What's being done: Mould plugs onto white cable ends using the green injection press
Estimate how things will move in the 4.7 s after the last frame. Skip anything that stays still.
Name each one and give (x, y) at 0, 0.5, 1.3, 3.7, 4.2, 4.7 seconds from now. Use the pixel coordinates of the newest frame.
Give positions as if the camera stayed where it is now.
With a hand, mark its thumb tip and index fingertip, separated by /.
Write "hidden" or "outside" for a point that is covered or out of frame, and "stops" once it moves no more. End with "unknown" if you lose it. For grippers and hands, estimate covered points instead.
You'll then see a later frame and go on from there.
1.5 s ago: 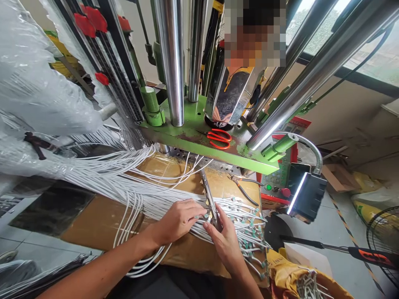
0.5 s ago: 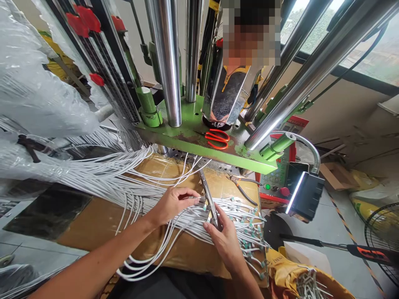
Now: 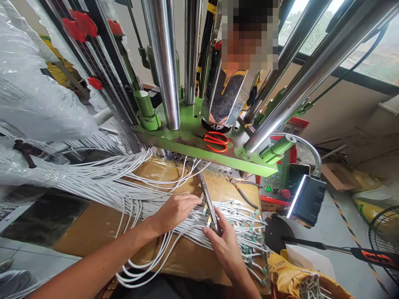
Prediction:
long steel fixture bar: (209, 203) (209, 204) (216, 203) (215, 212) stops
bunch of white cables: (164, 243) (167, 242) (173, 236) (179, 233) stops
bunch of white cables: (185, 175) (185, 175) (185, 175) (195, 161) (196, 161) (189, 158)
left hand: (195, 203)/(203, 203) (198, 199)/(204, 198) (201, 193)/(207, 195) (201, 170)/(198, 150) (196, 169)/(194, 149) (193, 151)/(198, 155)
right hand: (205, 226)/(211, 206) (205, 224)/(211, 203) (214, 227)/(218, 207) unknown

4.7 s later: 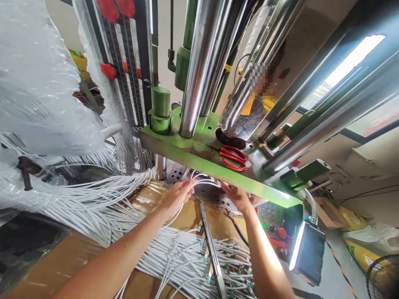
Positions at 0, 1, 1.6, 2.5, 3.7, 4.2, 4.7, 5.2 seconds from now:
long steel fixture bar: (212, 249) (212, 249) (212, 249) (212, 249) (218, 241) (218, 196) hidden hidden
bunch of white cables: (171, 270) (171, 270) (171, 270) (171, 270) (167, 284) (189, 239) (198, 205) (197, 208)
bunch of white cables: (189, 184) (201, 235) (178, 248) (167, 268) hidden hidden hidden hidden
left hand: (196, 181)/(199, 184) (217, 236)/(212, 243) (181, 243)/(177, 257) (171, 261)/(171, 280) (174, 196)/(175, 185) (199, 190)/(197, 176) (204, 171)/(201, 167) (205, 175)/(201, 177)

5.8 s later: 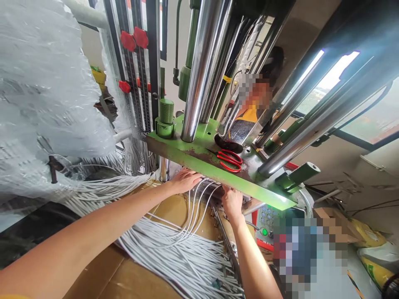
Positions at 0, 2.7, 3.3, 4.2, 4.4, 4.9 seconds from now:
long steel fixture bar: (224, 237) (224, 237) (224, 223) (222, 229) stops
bunch of white cables: hidden hidden hidden (175, 292) (178, 296) outside
left hand: (199, 179)/(200, 180) outside (184, 237)/(188, 239) outside outside outside
right hand: (226, 193)/(221, 184) outside (231, 232)/(223, 216) (200, 295)/(194, 276) outside/(199, 298) outside

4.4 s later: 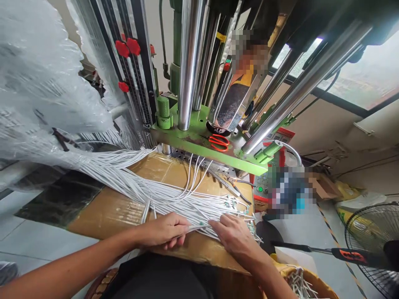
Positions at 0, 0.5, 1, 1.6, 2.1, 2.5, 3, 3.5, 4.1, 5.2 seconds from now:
long steel fixture bar: (224, 183) (224, 183) (224, 183) (224, 183) (224, 183) (224, 183) (220, 179) (210, 197) stops
bunch of white cables: (193, 228) (173, 253) (180, 250) (181, 248) (175, 257) (169, 238) (166, 232) (164, 241) (166, 242) (171, 233)
left hand: (195, 230)/(184, 244) (198, 227)/(200, 236) (192, 221)/(195, 226) (174, 237)/(186, 242) (197, 215)/(197, 224) (198, 214)/(195, 224) (197, 206)/(196, 209) (198, 223)/(208, 224) (201, 216)/(209, 216) (198, 206)/(209, 207)
right hand: (213, 230)/(209, 229) (204, 242)/(203, 245) (214, 230)/(212, 241) (214, 228)/(215, 241) (208, 240)/(208, 251) (202, 203)/(200, 185) (233, 190)/(228, 183) (210, 217)/(213, 202) (209, 218)/(213, 201) (208, 214)/(213, 201)

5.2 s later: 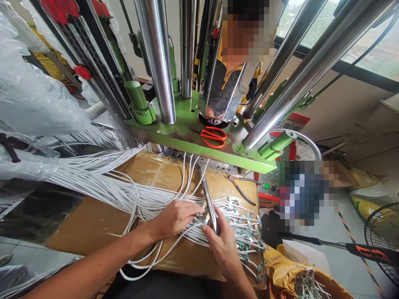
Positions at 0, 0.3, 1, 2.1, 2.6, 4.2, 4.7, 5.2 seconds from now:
long steel fixture bar: (209, 204) (209, 205) hidden (213, 203) (213, 202) (222, 210) stops
bunch of white cables: (190, 178) (190, 178) (190, 178) (190, 178) (190, 178) (195, 158) (196, 160) (184, 157)
bunch of white cables: (159, 249) (159, 249) (169, 241) (171, 234) (173, 232) (186, 225) stops
left hand: (193, 213)/(205, 214) (194, 213)/(205, 213) (200, 202)/(208, 203) (198, 190)/(203, 191) (197, 187)/(203, 188) (194, 162)/(194, 147) (200, 161)/(199, 154) (187, 147)/(193, 154)

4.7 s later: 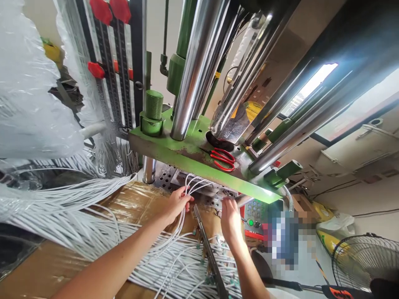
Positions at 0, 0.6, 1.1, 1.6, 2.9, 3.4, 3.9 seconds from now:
long steel fixture bar: hidden (206, 185) (208, 212) (211, 221) (215, 226) stops
long steel fixture bar: (209, 252) (209, 252) (209, 252) (209, 252) (209, 252) (210, 243) (211, 235)
bunch of white cables: (187, 193) (179, 191) (181, 227) (182, 236) (184, 268) (103, 184) (130, 195)
bunch of white cables: (173, 270) (173, 270) (173, 270) (173, 270) (173, 270) (166, 281) (159, 291)
left hand: (192, 195)/(191, 186) (185, 182)/(186, 188) (194, 220)/(189, 229) unknown
right hand: (225, 201)/(220, 202) (213, 188)/(213, 194) (228, 232)/(227, 247) (232, 248)/(231, 263) (212, 247)/(201, 244) unknown

